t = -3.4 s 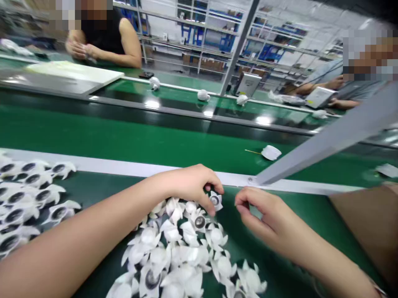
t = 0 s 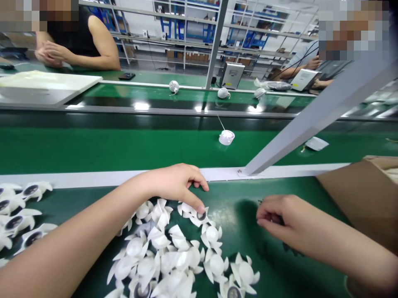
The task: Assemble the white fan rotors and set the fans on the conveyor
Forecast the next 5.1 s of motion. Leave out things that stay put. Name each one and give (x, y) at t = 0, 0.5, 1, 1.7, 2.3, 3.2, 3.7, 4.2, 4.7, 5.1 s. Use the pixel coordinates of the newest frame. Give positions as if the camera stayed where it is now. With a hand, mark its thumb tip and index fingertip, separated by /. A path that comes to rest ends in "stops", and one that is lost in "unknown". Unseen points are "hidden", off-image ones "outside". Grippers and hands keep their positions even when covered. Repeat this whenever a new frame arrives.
white fan rotor: (201, 215) (208, 206) (206, 206) (206, 205) (204, 207) (204, 208) (205, 206) (205, 204) hidden hidden
white fan housing with wire: (317, 144) (317, 144) (317, 144) (317, 144) (317, 144) (317, 144) (263, 171) (229, 189) (208, 201) (217, 181)
left hand: (205, 215)/(208, 194) (212, 204)/(194, 202) (210, 207)/(199, 200) (201, 224)/(214, 200) (202, 222)/(208, 209) (201, 222)/(209, 205) (203, 221)/(209, 203) (209, 193)/(212, 183) (211, 197)/(210, 183) (204, 204)/(202, 187)
right hand: (264, 217)/(265, 226) (276, 233)/(278, 248) (282, 240)/(276, 250) (258, 217)/(259, 223) (213, 209)/(212, 215) (224, 206)/(214, 204) (228, 147)/(228, 135) (230, 190)/(230, 178) (216, 210)/(205, 206) (230, 194)/(218, 182)

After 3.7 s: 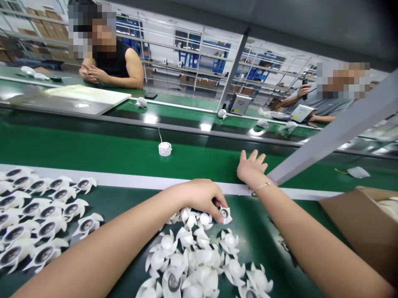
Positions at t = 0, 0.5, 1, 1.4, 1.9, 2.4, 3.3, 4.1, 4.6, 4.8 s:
white fan rotor: (205, 220) (205, 220) (205, 220) (205, 220) (209, 215) (211, 214) (232, 217) (224, 210) stops
white fan housing with wire: (275, 188) (244, 202) (222, 213) (228, 196) (180, 147) stops
left hand: (225, 226)/(227, 212) (230, 202)/(229, 195) (232, 205)/(227, 195) (227, 210)/(220, 198) (215, 224)/(216, 215) (219, 223)/(217, 213) (235, 219)/(235, 224) (225, 214)/(231, 213) (224, 225)/(235, 208) (222, 224)/(234, 207)
right hand: (241, 165)/(241, 155) (248, 201)/(247, 191) (235, 218)/(225, 214) (246, 206)/(236, 194) (287, 266)/(292, 232) (262, 256)/(265, 222) (272, 272)/(278, 233) (302, 267)/(296, 256) (289, 256)/(285, 259) (289, 254)/(288, 259)

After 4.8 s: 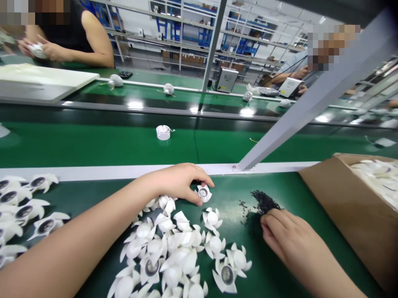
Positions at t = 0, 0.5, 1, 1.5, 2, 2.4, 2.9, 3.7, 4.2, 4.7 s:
white fan rotor: hidden hidden hidden hidden hidden hidden hidden (168, 201) (168, 201) (185, 201)
white fan housing with wire: (319, 138) (319, 138) (319, 138) (319, 138) (319, 138) (268, 157) (229, 172) (205, 186) (214, 149) (214, 149)
left hand: (202, 206)/(215, 188) (200, 206)/(217, 172) (200, 205)/(213, 181) (199, 206)/(211, 185) (200, 208)/(212, 184) (200, 207)/(212, 184) (208, 186)/(210, 176) (205, 187)/(204, 173) (165, 213)/(178, 184) (197, 191)/(196, 197)
right hand: (267, 224)/(266, 228) (208, 191)/(207, 196) (209, 192)/(206, 196) (220, 185)/(209, 182) (224, 179)/(215, 177) (222, 139)/(219, 130) (223, 170)/(226, 169) (213, 194)/(206, 192) (243, 175)/(240, 169) (245, 198)/(244, 207)

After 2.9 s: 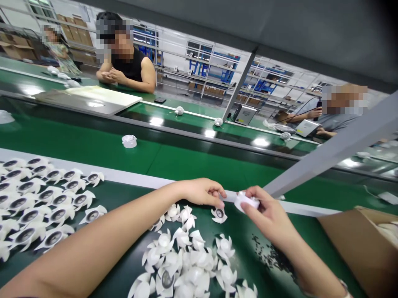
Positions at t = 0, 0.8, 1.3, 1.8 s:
white fan rotor: hidden (189, 216) (189, 216) (203, 220)
white fan housing with wire: (246, 201) (221, 209) (232, 176) (232, 176)
left hand: (226, 210)/(227, 201) (223, 210)/(220, 197) (190, 225)/(198, 202) (215, 213)/(213, 218)
right hand: (240, 198)/(243, 198) (229, 219)/(223, 215) (259, 207)/(256, 200) (260, 232)/(258, 242)

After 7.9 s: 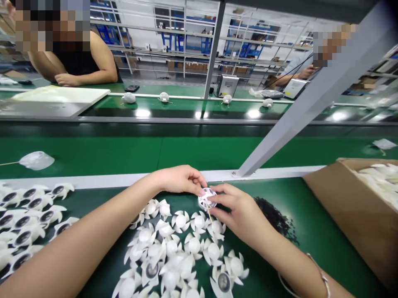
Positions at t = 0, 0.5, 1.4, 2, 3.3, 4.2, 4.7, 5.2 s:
white fan rotor: (199, 222) (199, 222) (208, 196) (212, 202) stops
white fan housing with wire: (207, 198) (219, 188) (176, 133) stops
left hand: (207, 198)/(208, 192) (204, 210)/(195, 200) (204, 200)/(213, 201) (208, 212)/(212, 198) (206, 210)/(208, 197) stops
right hand: (211, 207)/(205, 201) (221, 195)/(214, 185) (243, 211)/(246, 218) (223, 203)/(220, 207) (279, 152)/(275, 152) (268, 145)/(269, 138) (277, 146)/(287, 148) (283, 150)/(297, 153)

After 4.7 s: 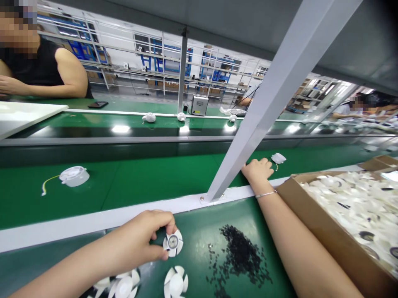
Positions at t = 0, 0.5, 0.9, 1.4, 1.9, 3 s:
white fan housing with wire: (278, 158) (278, 158) (266, 159) (249, 195) (132, 291) (139, 273)
left hand: (165, 254)/(170, 238) (165, 258)/(170, 240) (165, 262)/(170, 241) (164, 267)/(173, 241) (175, 280)/(181, 238) (166, 254)/(171, 236)
right hand: (245, 163)/(254, 164) (250, 166)/(263, 168) (252, 163)/(260, 163) (271, 166)/(270, 161) (193, 218)/(193, 217) (173, 261)/(163, 249)

